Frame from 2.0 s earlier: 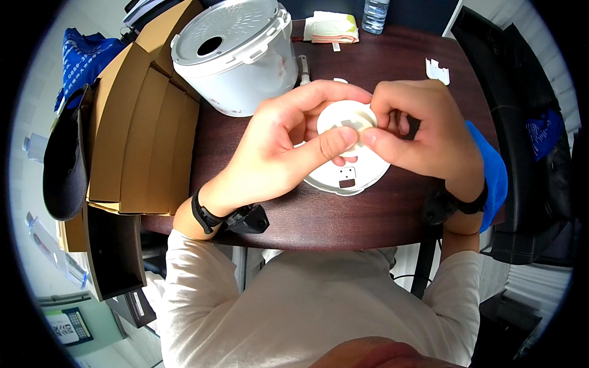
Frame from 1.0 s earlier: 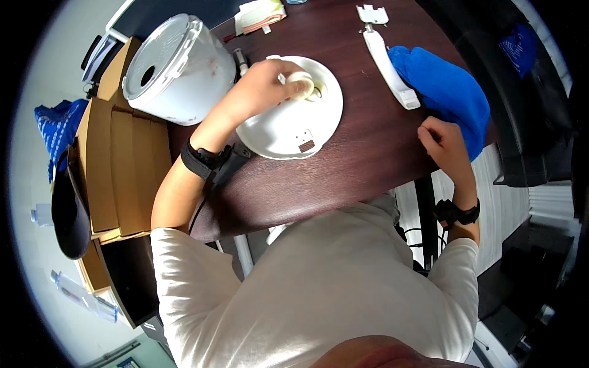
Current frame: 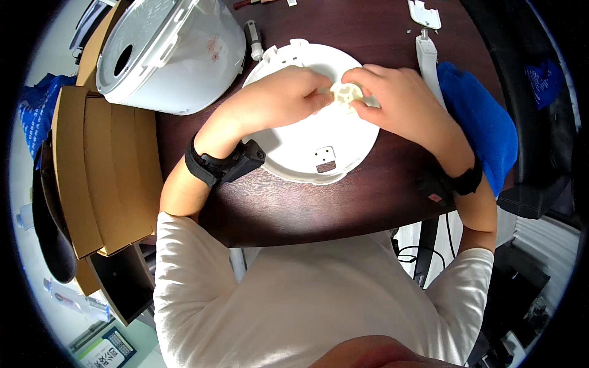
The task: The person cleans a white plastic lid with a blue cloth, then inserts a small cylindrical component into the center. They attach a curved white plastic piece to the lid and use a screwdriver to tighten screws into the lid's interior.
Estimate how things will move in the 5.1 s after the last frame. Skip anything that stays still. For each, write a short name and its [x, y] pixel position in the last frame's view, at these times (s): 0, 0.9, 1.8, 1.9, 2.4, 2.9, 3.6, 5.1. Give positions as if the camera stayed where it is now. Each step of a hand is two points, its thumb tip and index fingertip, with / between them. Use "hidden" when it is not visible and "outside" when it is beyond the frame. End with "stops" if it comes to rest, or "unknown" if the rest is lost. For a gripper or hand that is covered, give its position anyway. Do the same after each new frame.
left hand: [328, 96]/[330, 91] [304, 100]/[329, 91] [302, 104]/[329, 93] [302, 104]/[328, 93] [300, 106]/[329, 85] [299, 106]/[328, 82] [300, 107]/[328, 84] [247, 92]/[271, 73]
right hand: [356, 107]/[348, 82] [362, 108]/[339, 85] [355, 107]/[340, 87] [355, 107]/[340, 88] [351, 107]/[348, 85] [342, 106]/[343, 85] [351, 109]/[345, 84] [455, 81]/[476, 68]

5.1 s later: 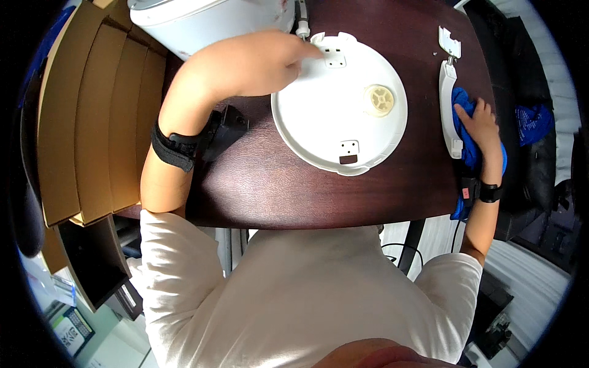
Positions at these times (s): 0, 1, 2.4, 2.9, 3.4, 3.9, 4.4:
blue cleaning cloth: [469, 143] [411, 146] [402, 160] [402, 153] [420, 184] [476, 169] [443, 173]
left hand: [293, 63]/[319, 54] [287, 117]/[302, 121] [301, 98]/[309, 94] [300, 95]/[316, 88] [301, 95]/[315, 91] [300, 93]/[312, 90] [309, 149]/[334, 118]
right hand: [460, 105]/[479, 98] [327, 141]/[332, 127] [371, 107]/[369, 99] [386, 109]/[380, 95] [399, 146]/[399, 138] [541, 145]/[539, 136] [396, 159]/[392, 151]

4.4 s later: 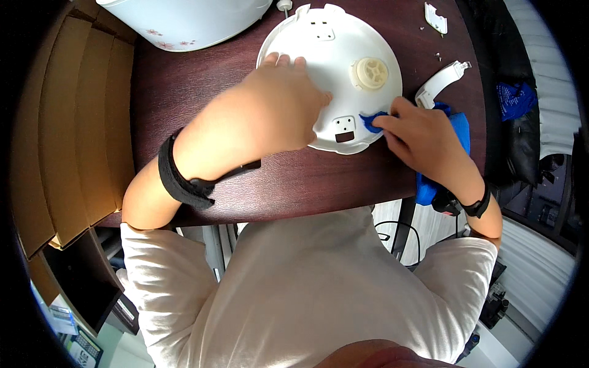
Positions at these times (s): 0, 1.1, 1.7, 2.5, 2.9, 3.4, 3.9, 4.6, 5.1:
round white plastic lid: [329, 78] [330, 80] [330, 82] [333, 81] [333, 82] [336, 70] [353, 39] stops
blue cleaning cloth: [442, 147] [427, 146] [412, 165] [410, 168] [406, 161] [441, 151] [440, 151] [442, 172] [431, 165]
left hand: [297, 128]/[322, 94] [307, 120]/[322, 87] [296, 126]/[327, 89] [290, 122]/[321, 92] [290, 122]/[322, 89] [314, 119]/[322, 111] [304, 115]/[307, 106] [316, 70]/[322, 58] [335, 125]/[341, 95]
right hand: [390, 134]/[386, 126] [360, 142]/[356, 135] [372, 135]/[370, 129] [366, 128]/[368, 126] [386, 121]/[385, 115] [514, 127]/[512, 115] [515, 130]/[511, 121] [479, 137]/[477, 124] [475, 127]/[467, 120]

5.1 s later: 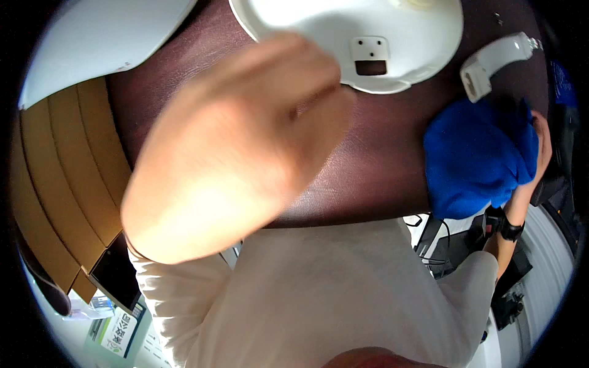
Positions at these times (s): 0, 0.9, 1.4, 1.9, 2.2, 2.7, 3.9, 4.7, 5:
round white plastic lid: [350, 18] [350, 18] [350, 18] [350, 18] outside outside [380, 19] [384, 19] [386, 21]
blue cleaning cloth: [479, 156] [465, 125] [465, 123] [534, 147] [530, 152] [500, 123] [450, 31] [439, 40] [435, 43]
left hand: [321, 142]/[330, 91] [398, 206]/[408, 156] [386, 226]/[365, 206] outside/[195, 23] [298, 16]/outside [294, 39]/outside [355, 93]/[365, 35] [357, 89]/[367, 32] [352, 101]/[357, 57]
right hand: [537, 124]/[529, 110] [530, 95]/[522, 85] [528, 94]/[521, 85] unknown

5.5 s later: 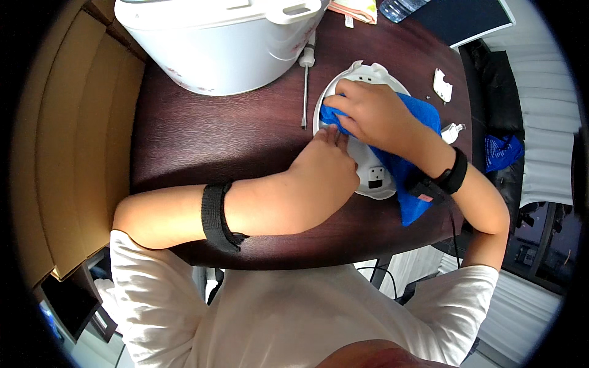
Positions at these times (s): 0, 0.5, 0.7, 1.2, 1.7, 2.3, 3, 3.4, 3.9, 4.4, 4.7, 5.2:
round white plastic lid: [365, 131] [370, 135] [368, 137] [368, 145] [374, 144] [374, 144] [378, 140] [397, 118] [512, 148] [458, 120] [381, 116] [376, 112]
small cream cylindrical valve cap: [400, 114] [400, 114] [400, 114] [400, 114] [400, 114] [400, 114] [425, 155] [429, 146] [510, 206] [493, 172] [435, 137] [418, 120]
blue cleaning cloth: [407, 147] [410, 152] [411, 150] [410, 171] [453, 170] [485, 192] [468, 180] stops
left hand: [334, 177]/[345, 158] [336, 189]/[342, 174] [334, 197]/[330, 191] [324, 201]/[320, 199] [328, 196]/[322, 187] [325, 103]/[316, 80] [343, 100]/[327, 103] [369, 76]/[354, 63] [463, 156]/[506, 57] [418, 75]/[416, 26] [370, 51]/[356, 38] [362, 47]/[348, 35]
right hand: [342, 118]/[335, 107] [357, 102]/[349, 87] [347, 132]/[333, 123] [377, 130]/[366, 114] [467, 147]/[459, 126] [527, 178]/[535, 172] [433, 144]/[440, 132] [417, 133]/[432, 117] [511, 198]/[513, 163] [495, 160]/[497, 133] [424, 124]/[425, 114] [409, 122]/[415, 102]

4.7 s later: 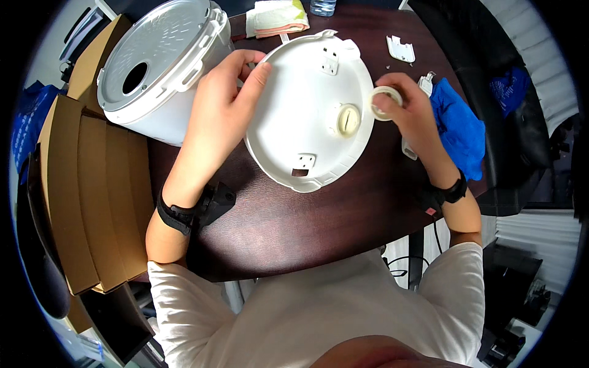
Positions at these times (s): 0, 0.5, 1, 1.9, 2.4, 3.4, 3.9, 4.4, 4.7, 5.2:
small cream cylindrical valve cap: [385, 102] [367, 93] [361, 105] [354, 122] [354, 121] [350, 118] stops
left hand: [268, 66]/[262, 60] [266, 65]/[262, 59] [269, 63]/[265, 57] [272, 67]/[271, 59] [275, 68]/[274, 60] stops
right hand: [372, 96]/[374, 86] [363, 100]/[362, 79] [359, 124]/[356, 90] [351, 142]/[351, 113] [351, 140]/[355, 113] [361, 131]/[349, 117] [355, 136]/[352, 103] [363, 132]/[348, 108] stops

